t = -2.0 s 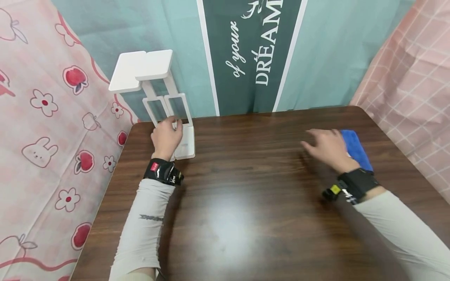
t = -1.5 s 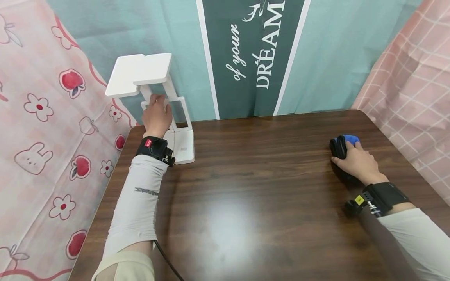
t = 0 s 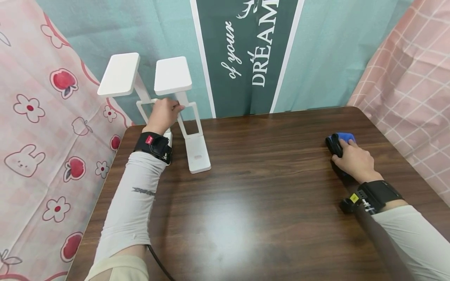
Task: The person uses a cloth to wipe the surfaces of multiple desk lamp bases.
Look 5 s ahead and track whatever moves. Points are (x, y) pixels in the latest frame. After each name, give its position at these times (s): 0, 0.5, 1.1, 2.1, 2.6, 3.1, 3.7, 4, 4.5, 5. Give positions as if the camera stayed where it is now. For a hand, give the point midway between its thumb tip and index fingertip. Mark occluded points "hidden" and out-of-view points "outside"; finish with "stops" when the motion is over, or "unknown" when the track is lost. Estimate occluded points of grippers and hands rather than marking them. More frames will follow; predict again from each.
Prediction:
white desk lamp: (184, 101) (193, 103) (210, 105) (231, 110) (242, 113) (252, 115) (261, 117) stops
blue cloth with black edging: (340, 148) (340, 147) (341, 147) (339, 147) (339, 147) (326, 148) (248, 165) (248, 164) (267, 161) (270, 163)
left hand: (183, 110) (193, 112) (211, 113) (232, 116) (244, 116) (253, 119) (262, 121) stops
right hand: (344, 147) (344, 147) (345, 146) (343, 147) (343, 148) (328, 147) (257, 161) (258, 160) (276, 159) (279, 163)

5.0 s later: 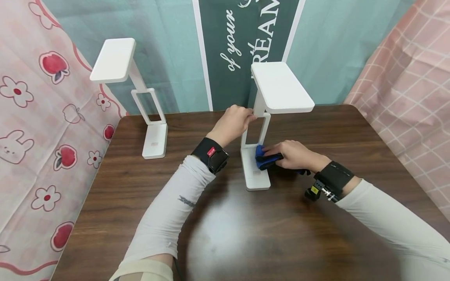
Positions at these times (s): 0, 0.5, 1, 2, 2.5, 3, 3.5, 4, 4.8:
blue cloth with black edging: (268, 158) (257, 159) (246, 161) (267, 162) (257, 166) (249, 170) (263, 168) (271, 171) (248, 171)
right hand: (276, 158) (264, 158) (254, 160) (276, 163) (267, 167) (257, 171) (271, 169) (279, 172) (257, 173)

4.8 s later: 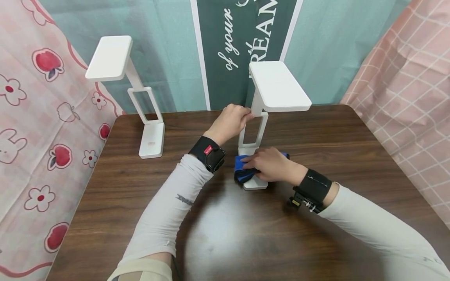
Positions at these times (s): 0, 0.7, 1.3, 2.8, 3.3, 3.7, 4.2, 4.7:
blue cloth with black edging: (246, 170) (259, 178) (269, 152) (243, 157) (237, 157) (239, 173) (246, 188) (265, 183)
right hand: (255, 172) (268, 184) (275, 154) (252, 161) (244, 158) (247, 178) (253, 195) (272, 187)

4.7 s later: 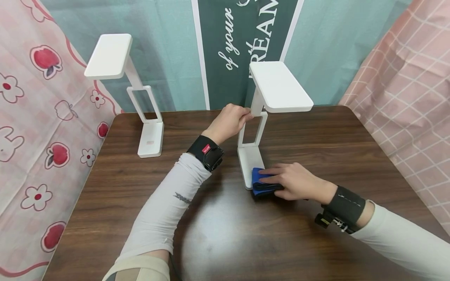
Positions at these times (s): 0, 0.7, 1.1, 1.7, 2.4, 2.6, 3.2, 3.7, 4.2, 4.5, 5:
white desk lamp: (256, 112) (257, 112) (257, 112) (257, 112) (235, 83) (229, 77) stops
blue cloth with black edging: (264, 183) (259, 160) (264, 183) (306, 177) stops
left hand: (258, 115) (258, 116) (259, 116) (258, 115) (237, 87) (232, 81) (216, 84) (131, 92) (130, 84) (133, 88) (141, 93)
right hand: (271, 187) (265, 165) (271, 189) (313, 180) stops

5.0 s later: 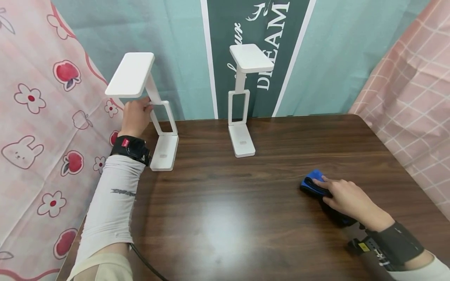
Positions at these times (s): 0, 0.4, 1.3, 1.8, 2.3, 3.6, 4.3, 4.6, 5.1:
white desk lamp: (155, 99) (158, 103) (165, 109) (172, 115) (177, 118) (184, 129) (192, 132) (198, 134) (211, 138)
left hand: (153, 102) (154, 106) (162, 112) (169, 115) (173, 118) (181, 124) (187, 128) (194, 131) (206, 135)

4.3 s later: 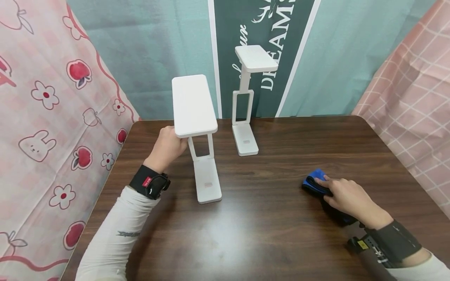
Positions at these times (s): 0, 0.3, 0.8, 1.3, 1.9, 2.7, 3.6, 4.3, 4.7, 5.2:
white desk lamp: (198, 130) (204, 132) (216, 135) (228, 140) (231, 139) stops
blue cloth with black edging: (317, 184) (317, 184) (316, 185) (285, 175) (220, 181) (246, 179) (225, 183) (243, 185) (246, 193) (224, 189)
left hand: (193, 126) (199, 128) (211, 133) (224, 137) (228, 138) stops

